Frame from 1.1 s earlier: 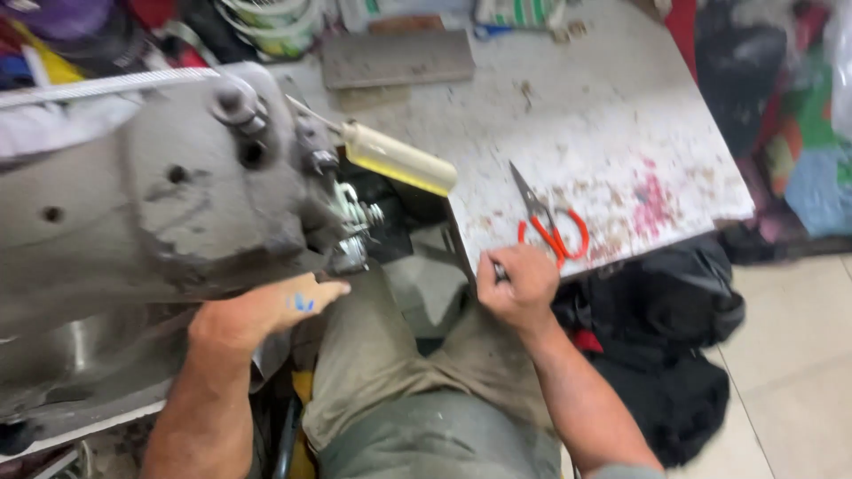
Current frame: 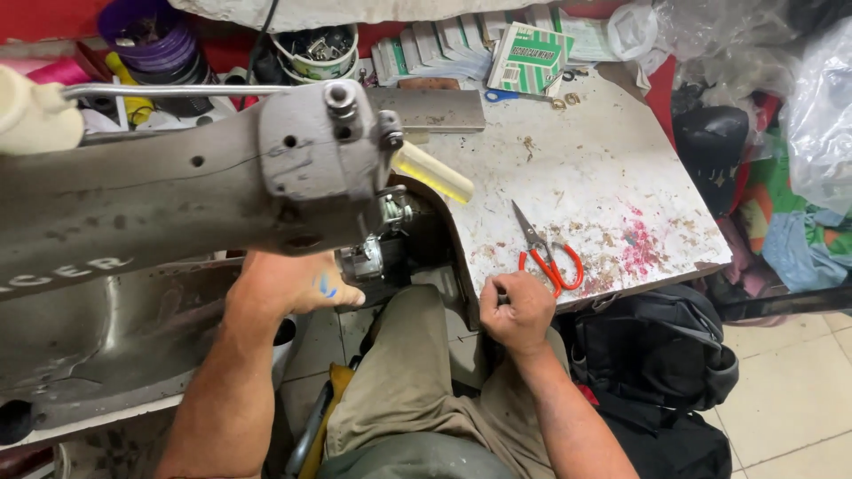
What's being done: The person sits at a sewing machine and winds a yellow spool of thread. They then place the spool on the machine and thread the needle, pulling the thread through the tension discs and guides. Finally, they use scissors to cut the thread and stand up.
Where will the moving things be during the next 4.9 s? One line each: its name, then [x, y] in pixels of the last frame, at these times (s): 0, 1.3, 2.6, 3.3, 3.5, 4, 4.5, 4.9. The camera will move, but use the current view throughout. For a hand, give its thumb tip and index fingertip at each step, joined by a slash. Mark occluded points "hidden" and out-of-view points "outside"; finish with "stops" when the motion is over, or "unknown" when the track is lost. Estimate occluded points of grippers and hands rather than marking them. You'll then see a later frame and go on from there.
small dark metal tool: [502, 297] [499, 304] [497, 299] [517, 368] [522, 383] [532, 418] outside outside
left hand: [371, 298]/[333, 276] [355, 286]/[343, 295] [361, 295]/[314, 290] [497, 387]/[485, 368] [548, 387]/[531, 372] [553, 381]/[541, 364] [593, 371]/[578, 358] [644, 331]/[632, 297]
right hand: [491, 278]/[491, 288] [490, 284]/[492, 290] [493, 280]/[493, 294] [509, 296]/[506, 299] [569, 344]/[555, 350] [533, 414]/[530, 415] outside outside

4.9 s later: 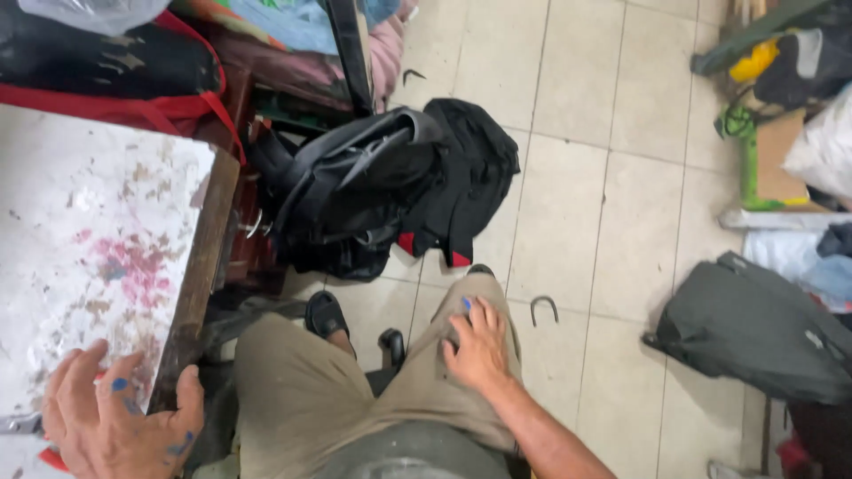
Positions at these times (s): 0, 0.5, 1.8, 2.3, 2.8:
small dark metal tool: [461, 323] [471, 290] hidden hidden outside
left hand: [194, 366]/[138, 364] [193, 340]/[129, 292] unknown
right hand: [446, 344]/[452, 323] [459, 303]/[466, 301] outside/[847, 335] outside outside

